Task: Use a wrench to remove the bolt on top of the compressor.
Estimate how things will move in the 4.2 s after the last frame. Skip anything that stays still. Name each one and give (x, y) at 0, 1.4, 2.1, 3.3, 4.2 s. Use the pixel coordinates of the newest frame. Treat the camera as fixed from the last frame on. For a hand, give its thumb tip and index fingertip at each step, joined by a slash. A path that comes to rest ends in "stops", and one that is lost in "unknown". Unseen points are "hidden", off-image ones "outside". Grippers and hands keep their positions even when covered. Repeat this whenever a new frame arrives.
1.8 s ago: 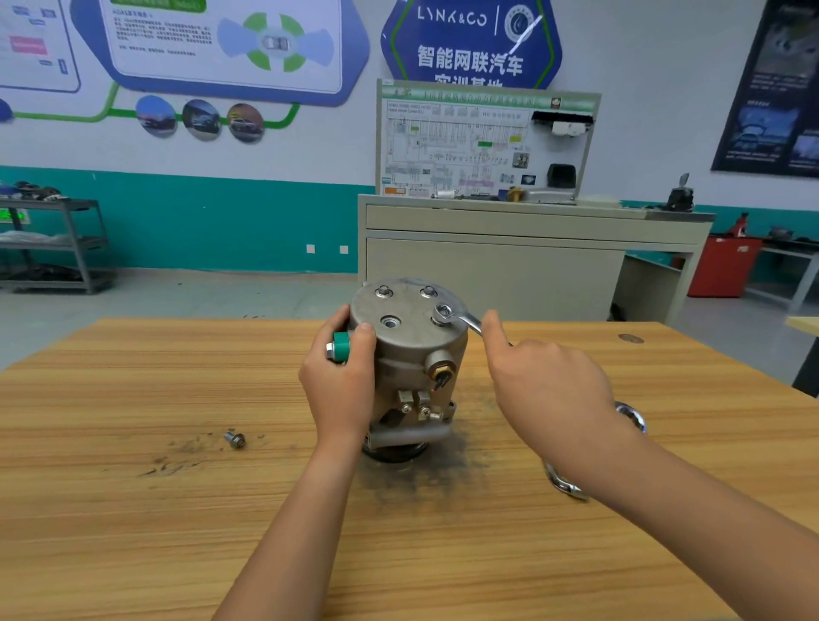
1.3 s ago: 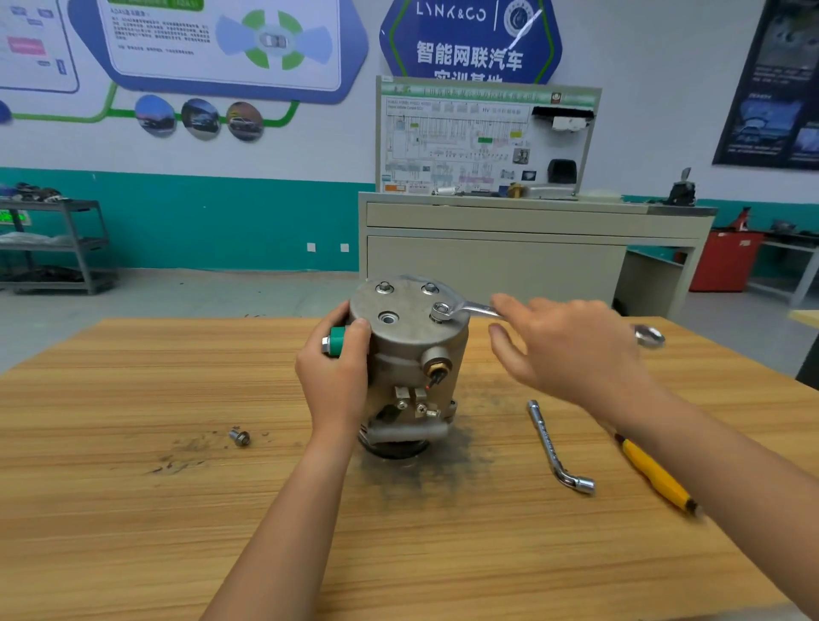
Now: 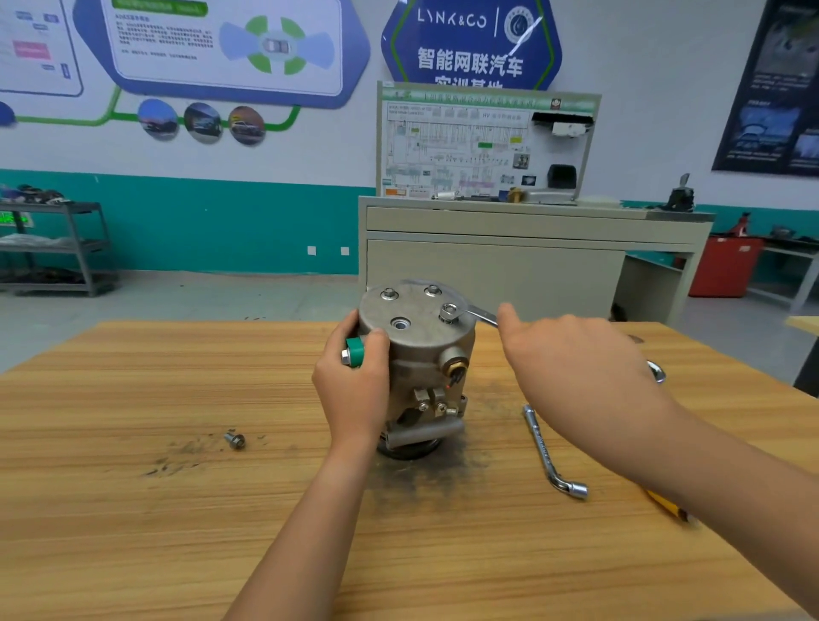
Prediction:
silver ring wrench: (535, 335) (496, 322) (504, 321) (500, 262) (545, 345)
left hand: (369, 328)/(357, 304) (369, 324)/(372, 297) (385, 323)/(383, 300) (372, 322)/(375, 299) (380, 324)/(378, 300)
right hand: (542, 332)/(497, 276) (518, 324)/(506, 324) (529, 326)/(519, 329) (495, 273)/(477, 246) (556, 342)/(510, 274)

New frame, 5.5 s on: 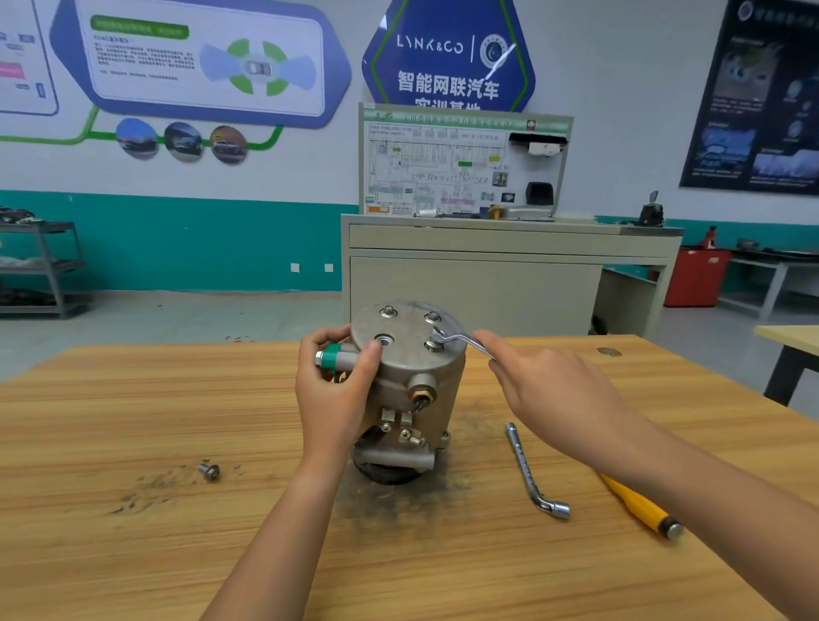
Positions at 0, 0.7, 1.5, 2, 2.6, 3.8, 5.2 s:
silver ring wrench: (485, 348) (470, 297) (526, 355) (492, 364) (518, 365) (443, 387) (425, 300)
short silver bolt: (434, 343) (435, 346) (429, 344) (429, 344) (428, 343) (407, 347) (429, 345)
left hand: (374, 343)/(351, 332) (366, 334)/(353, 336) (363, 336)/(347, 340) (363, 334)/(348, 339) (360, 339)/(345, 346) (348, 340)/(331, 340) (362, 334)/(351, 336)
right hand: (495, 355)/(471, 318) (477, 300)/(468, 273) (534, 356)/(478, 291) (512, 381)/(486, 339) (513, 389)/(510, 335) (488, 453)/(478, 484) (393, 241)/(408, 247)

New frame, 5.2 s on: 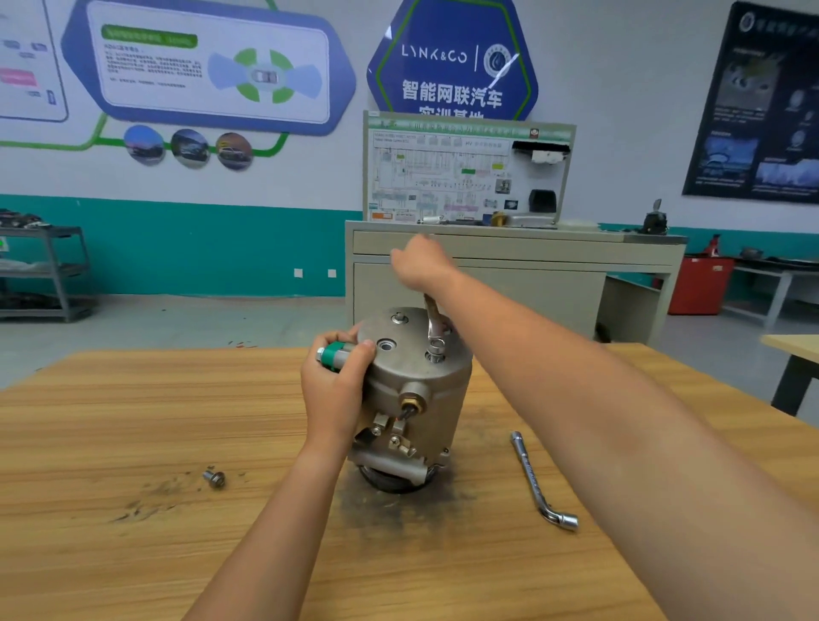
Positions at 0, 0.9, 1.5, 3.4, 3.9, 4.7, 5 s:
silver ring wrench: (431, 307) (497, 312) (375, 338) (437, 399) (450, 400) (465, 355) (462, 357)
grey metal compressor: (409, 397) (402, 398) (408, 398) (411, 398) (408, 403) (391, 400) (391, 400)
short silver bolt: (435, 352) (425, 348) (432, 351) (459, 359) (376, 333) (280, 303) (177, 444)
left hand: (369, 341)/(358, 343) (356, 344)/(343, 348) (356, 354)/(353, 352) (390, 339)/(364, 284) (442, 346)/(450, 321) (294, 301)/(288, 294) (181, 447)/(181, 446)
right hand: (400, 248)/(414, 254) (532, 297)/(528, 287) (248, 339)/(248, 336) (398, 429)/(407, 423) (426, 467)/(413, 463) (421, 386)/(410, 359) (420, 387)/(409, 358)

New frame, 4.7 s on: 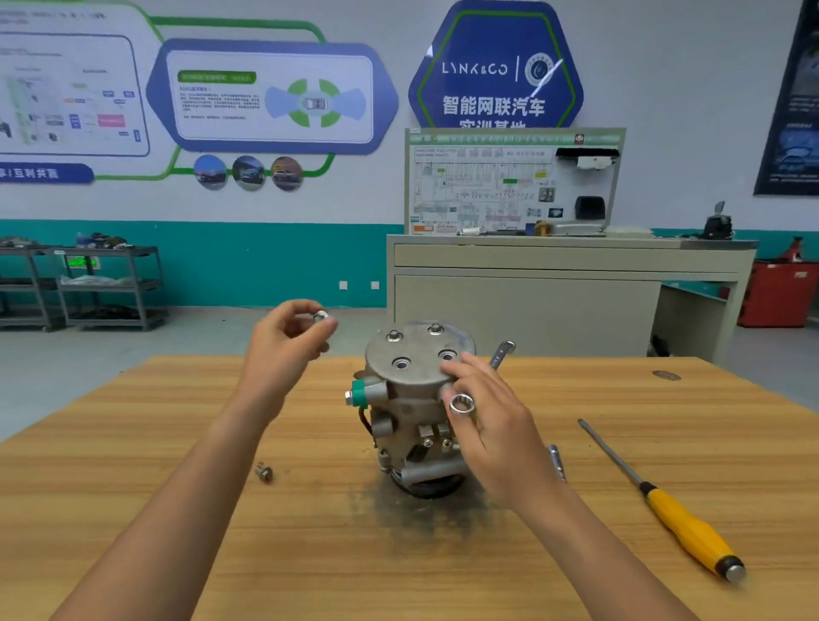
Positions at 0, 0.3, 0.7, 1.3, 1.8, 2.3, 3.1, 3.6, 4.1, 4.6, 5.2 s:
silver ring wrench: (490, 366) (487, 368) (488, 368) (521, 343) (511, 345) (501, 362) (484, 297) (405, 356) (534, 312) (418, 306) (520, 304)
grey metal compressor: (420, 407) (420, 407) (419, 407) (424, 407) (429, 407) (434, 407) (433, 405) (436, 407) (419, 407) (437, 411) (430, 407)
short silver bolt: (320, 316) (232, 440) (242, 452) (257, 469) stops
short silver bolt: (435, 328) (435, 328) (435, 328) (435, 328) (435, 328) (452, 330) (477, 344) (460, 337) (449, 336) (483, 339) (468, 344)
left hand: (333, 315)/(328, 308) (236, 444)/(236, 443) (268, 458)/(261, 439) (378, 356)/(370, 351) (378, 358)/(377, 356) (388, 361)/(383, 353) (386, 335)/(403, 331) (372, 345)/(388, 343) (363, 352)/(381, 336) (390, 337)/(401, 341) (379, 348)/(395, 339)
right hand: (447, 395)/(437, 369) (447, 396)/(436, 368) (449, 388)/(439, 378) (545, 351)/(557, 388) (525, 357)/(554, 389) (504, 373)/(519, 420) (480, 257)/(485, 245) (297, 361)/(296, 352) (588, 271)/(572, 288) (314, 287)/(343, 255) (568, 264)/(559, 279)

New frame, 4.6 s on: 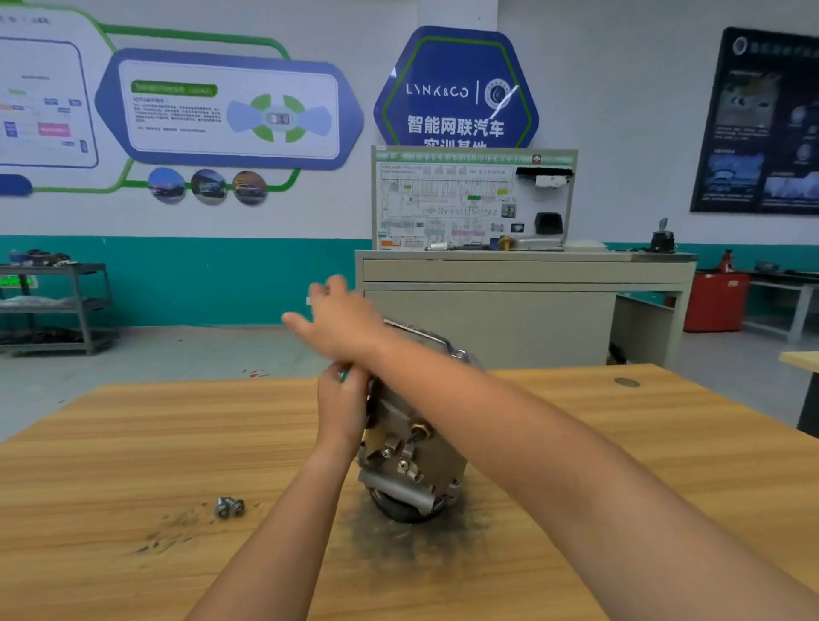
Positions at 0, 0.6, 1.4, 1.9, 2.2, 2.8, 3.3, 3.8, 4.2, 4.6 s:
silver ring wrench: (394, 325) (494, 320) (504, 370) (403, 364) (352, 361) (488, 312) (408, 371) (504, 312) (415, 341) (543, 355)
grey metal compressor: (417, 433) (410, 429) (401, 431) (411, 430) (413, 431) (418, 432) (435, 422) (441, 434) (451, 432) (438, 432)
short silver bolt: (459, 356) (445, 362) (424, 350) (411, 345) (405, 342) (441, 356) (442, 349) (453, 355) (469, 355) (454, 352)
left hand: (366, 358)/(378, 362) (355, 370)/(372, 360) (333, 375)/(355, 364) (353, 375)/(373, 365) unknown
right hand: (286, 308)/(315, 275) (539, 280)/(530, 295) (556, 357)/(525, 351) (334, 289)/(361, 255) (234, 408)/(247, 357) (483, 255)/(517, 259) (270, 415)/(297, 421) (534, 272)/(546, 271) (298, 347)/(313, 317) (610, 340)/(585, 344)

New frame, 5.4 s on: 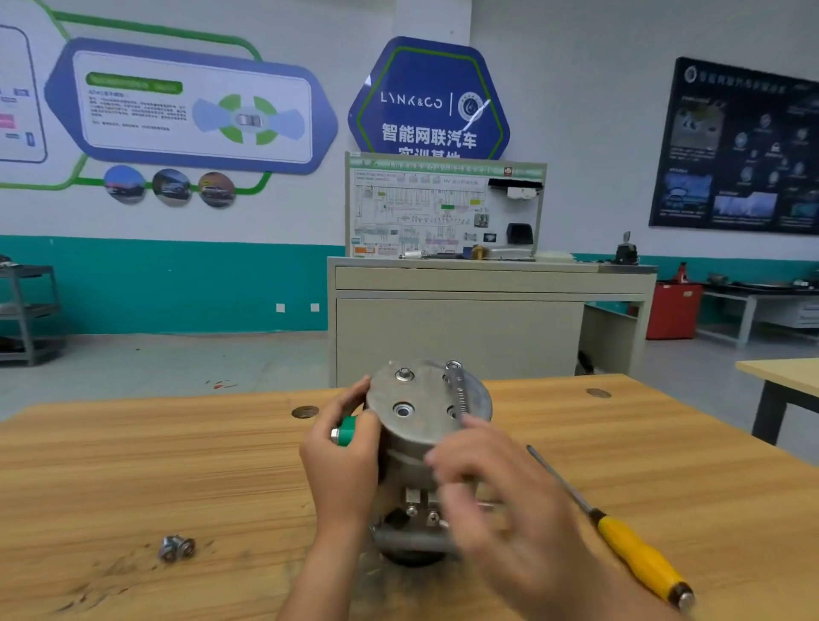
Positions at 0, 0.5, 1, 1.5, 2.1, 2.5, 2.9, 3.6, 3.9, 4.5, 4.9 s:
silver ring wrench: (462, 405) (464, 333) (430, 408) (445, 326) (459, 424) (533, 393) (511, 376) (470, 331) (427, 345) (440, 350) (420, 338)
grey metal compressor: (424, 458) (423, 460) (401, 450) (406, 457) (415, 456) (411, 460) (409, 463) (413, 462) (404, 461) (414, 460) (414, 459)
short silver bolt: (453, 373) (454, 377) (429, 368) (430, 373) (447, 372) (438, 377) (415, 369) (414, 337) (186, 475) (194, 509) (203, 544)
left hand: (375, 410)/(387, 380) (360, 409)/(375, 376) (332, 403)/(368, 382) (335, 416)/(350, 385) (338, 410)/(356, 381) (343, 403)/(364, 378) (437, 369)/(421, 343) (419, 334)/(418, 327) (193, 484)/(190, 470) (281, 456)/(268, 418) (401, 450)/(365, 394)
right hand: (438, 471)/(429, 487) (452, 287)/(480, 265) (393, 471)/(384, 471) (435, 283)/(470, 257) (413, 470)/(435, 508) (573, 390)/(567, 396) (551, 362)/(547, 359) (485, 339)/(483, 340) (438, 353)/(433, 357) (449, 368)/(447, 367) (439, 367)/(439, 358)

